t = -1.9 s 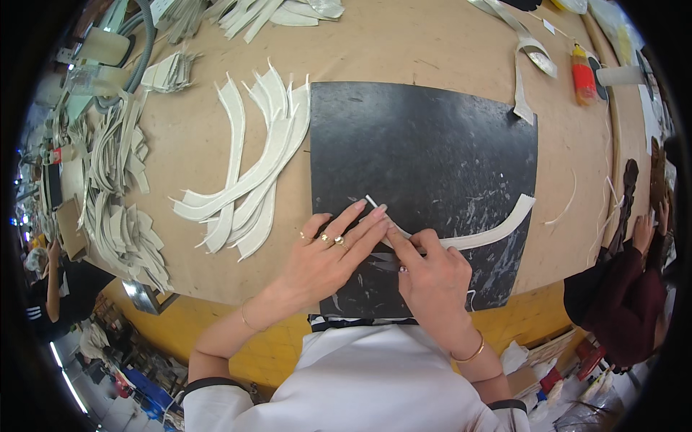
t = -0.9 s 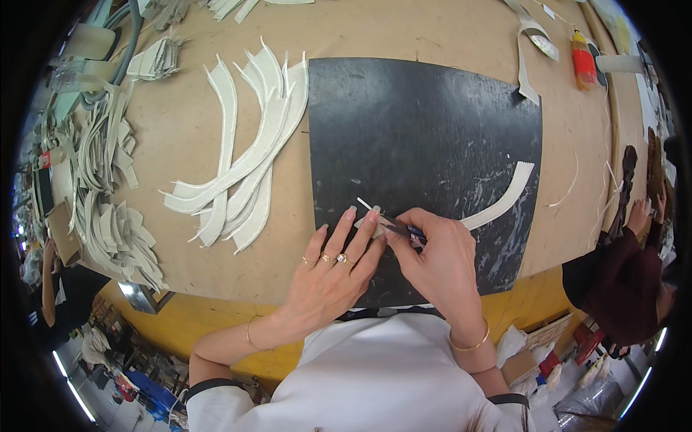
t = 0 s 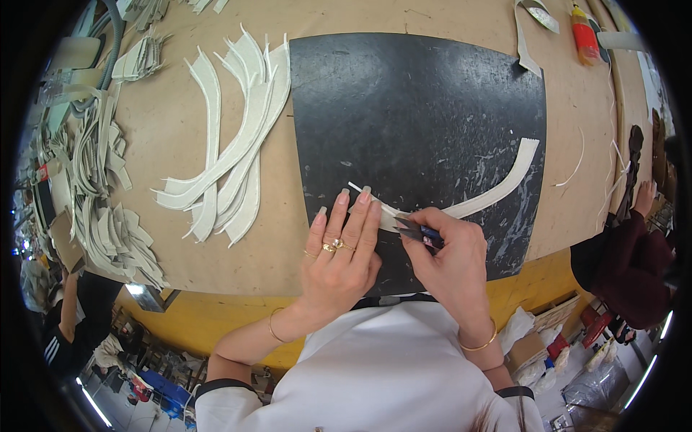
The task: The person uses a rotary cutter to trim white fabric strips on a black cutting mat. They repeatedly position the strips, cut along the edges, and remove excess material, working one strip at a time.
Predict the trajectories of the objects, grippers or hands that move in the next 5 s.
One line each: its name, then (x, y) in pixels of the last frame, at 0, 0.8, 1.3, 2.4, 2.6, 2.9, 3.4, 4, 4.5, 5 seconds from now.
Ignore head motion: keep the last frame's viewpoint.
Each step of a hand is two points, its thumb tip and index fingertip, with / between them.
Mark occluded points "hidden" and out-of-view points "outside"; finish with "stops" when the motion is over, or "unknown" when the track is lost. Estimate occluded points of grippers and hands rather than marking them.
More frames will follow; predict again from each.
curved white fabric strip: (452, 212) (450, 201) (449, 201) (472, 200) (476, 198) (408, 204) (411, 203) (400, 201) stops
dark thread snips: (422, 232) (407, 218) (416, 223) (391, 203) (392, 206) (410, 224) (409, 225) (404, 219) (419, 217) (406, 220)
left hand: (357, 243)/(371, 204) (350, 244)/(362, 201) (355, 247)/(366, 204) (357, 258)/(353, 207) (360, 256)/(356, 206) (358, 250)/(350, 188) (345, 229)/(350, 186) (357, 239)/(366, 195) (360, 245)/(367, 195) (353, 238)/(370, 196)
right hand: (408, 229)/(412, 225) (395, 224)/(399, 214) (407, 225)/(411, 216) (374, 206)/(379, 199) (374, 206)/(380, 204) (393, 220)/(397, 219) (395, 222)/(397, 217) (383, 219)/(396, 216) (402, 222)/(408, 211) (397, 223)/(402, 210)

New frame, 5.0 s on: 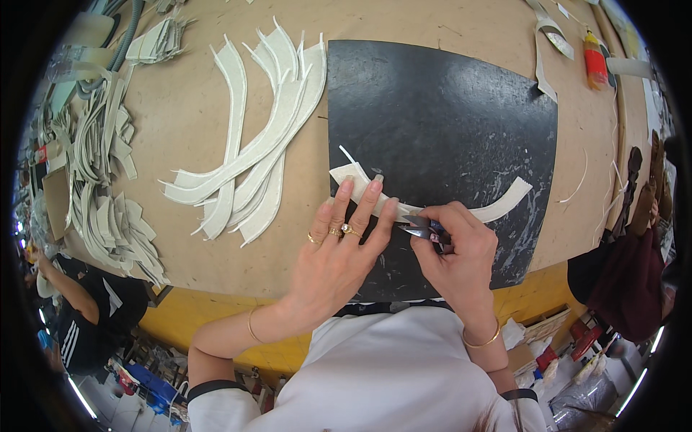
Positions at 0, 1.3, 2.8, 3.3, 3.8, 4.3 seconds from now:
curved white fabric strip: (417, 212) (406, 212) (414, 213) (408, 213) (394, 201) (387, 194)
dark thread snips: (425, 228) (426, 219) (444, 222) (437, 223) (422, 213) (436, 207)
left hand: (368, 243)/(390, 203) (367, 244)/(387, 206) (366, 242)/(389, 200) (362, 246)/(395, 208) (362, 232)/(392, 197) (358, 225)/(378, 184)
right hand: (415, 230)/(422, 219) (418, 224)/(422, 213) (435, 223)/(437, 213) (431, 227)/(434, 220) (415, 214)/(420, 211) (420, 208)/(425, 205)

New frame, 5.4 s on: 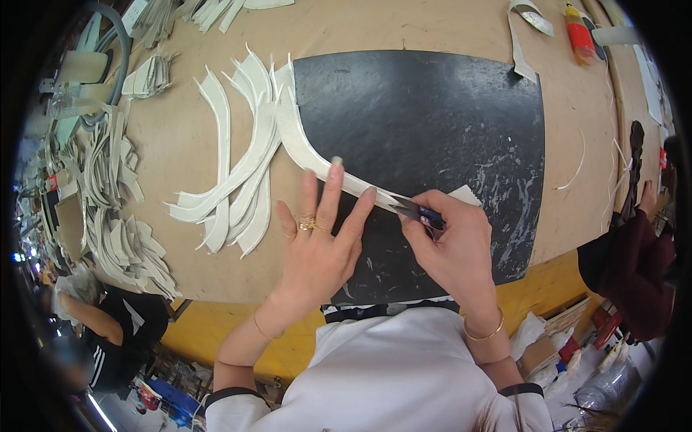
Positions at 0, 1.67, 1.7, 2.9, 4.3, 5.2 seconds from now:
curved white fabric strip: (353, 185) (344, 173) (344, 173) (347, 181) (340, 176) (340, 184)
dark thread snips: (419, 213) (444, 213) (444, 213) (447, 207) (452, 205) (453, 202)
left hand: (347, 230)/(369, 187) (354, 236)/(380, 191) (354, 236)/(380, 191) (368, 241)/(398, 200) (384, 239)/(385, 186) (391, 237)/(405, 197)
right hand: (411, 216)/(413, 209) (430, 214)/(434, 210) (430, 215)/(435, 210) (441, 211)/(445, 204) (436, 208)/(451, 208) (440, 204)/(450, 202)

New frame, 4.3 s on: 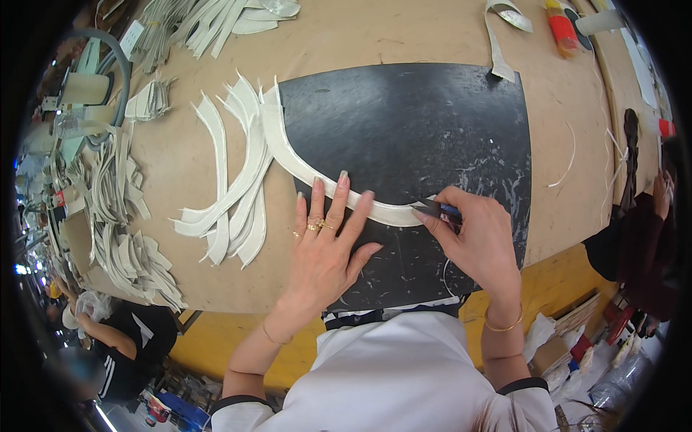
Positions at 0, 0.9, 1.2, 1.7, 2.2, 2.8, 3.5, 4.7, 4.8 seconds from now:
curved white fabric strip: (330, 188) (330, 198) (334, 200) (337, 202) (332, 204) (328, 200) stops
dark thread snips: (439, 211) (439, 207) (440, 210) (452, 204) (448, 200) (441, 191) (440, 174) stops
thin white tape: (446, 276) (448, 278) (448, 277) (464, 266) (465, 266) (463, 260) (466, 237) stops
left hand: (376, 246)/(372, 196) (383, 244)/(392, 205) (415, 259)/(412, 217) (413, 261)/(414, 217) (413, 261)/(415, 221) (423, 259)/(421, 217) (422, 245)/(416, 205) stops
right hand: (423, 214)/(439, 213) (426, 210)/(437, 207) (435, 216)/(439, 209) (444, 208)/(447, 198) (444, 206)/(446, 198) (438, 201)/(441, 191) (434, 186)/(442, 172) (442, 187)/(444, 173) (440, 188)/(445, 174)

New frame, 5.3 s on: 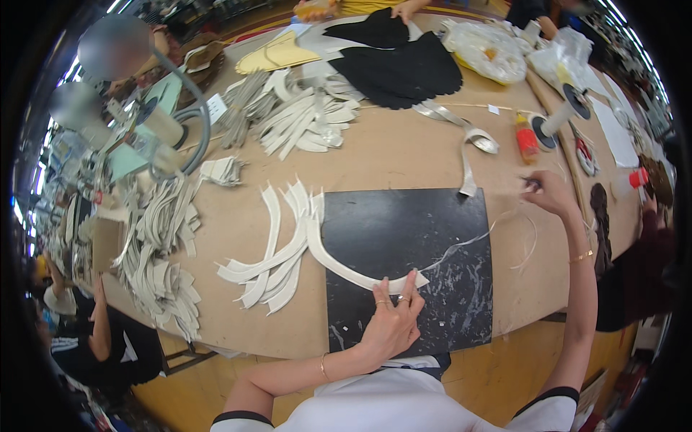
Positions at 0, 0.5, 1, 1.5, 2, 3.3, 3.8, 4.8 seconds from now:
curved white fabric strip: (348, 274) (347, 276) (349, 276) (353, 278) (349, 279) (446, 306) stops
dark thread snips: (531, 186) (453, 291) (472, 273) (407, 301) (475, 259) (455, 331) (456, 347) (437, 325)
thin white tape: (467, 242) (467, 249) (467, 249) (467, 249) (455, 231) (417, 325) (408, 327) (397, 325)
left hand: (409, 318)/(407, 289) (405, 322)/(405, 290) (408, 320)/(409, 290) (403, 332)/(395, 297) (394, 334)/(388, 294) (413, 344)/(425, 326) (394, 315)/(404, 313) (388, 321)/(389, 310)
right hand: (522, 194)/(526, 188) (444, 290)/(450, 273) (460, 275)/(470, 259) (410, 301)/(405, 272) (471, 260)/(475, 240) (424, 338)/(420, 333) (432, 356)/(431, 355) (400, 332)/(400, 314)

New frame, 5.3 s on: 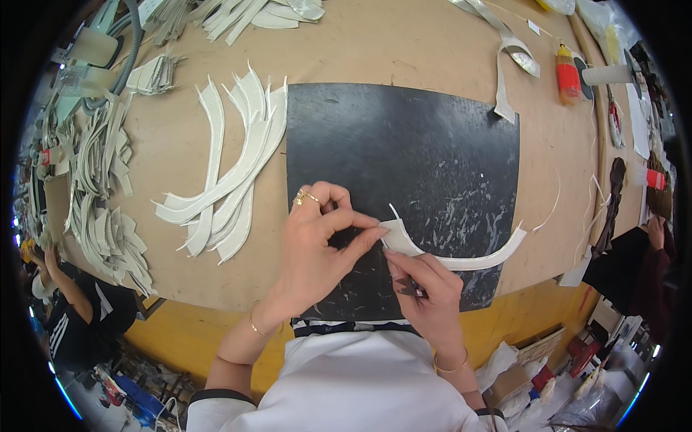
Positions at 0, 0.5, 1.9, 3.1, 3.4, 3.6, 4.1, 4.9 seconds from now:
curved white fabric strip: (454, 264) (452, 263) (453, 266) (418, 252) (422, 250) stops
dark thread snips: (411, 287) (389, 283) (398, 294) (379, 281) (366, 264) (372, 262) (374, 261) (400, 265)
thin white tape: (385, 243) (382, 235) (399, 267) (352, 254) (347, 251) (352, 250) (350, 250) (366, 257)
left hand: (377, 233)/(372, 220) (375, 217)/(368, 207) (360, 251)/(392, 233) (315, 278)/(337, 238) (318, 280)/(339, 239) (320, 277)/(343, 242) (312, 273)/(341, 250) (327, 275)/(346, 250)
right hand: (396, 271)/(389, 251) (395, 278)/(386, 241) (396, 283)/(403, 249) (354, 272)/(364, 272) (355, 261)/(361, 258) (362, 263)/(369, 259) (363, 262)/(372, 260) (391, 272)/(399, 263)

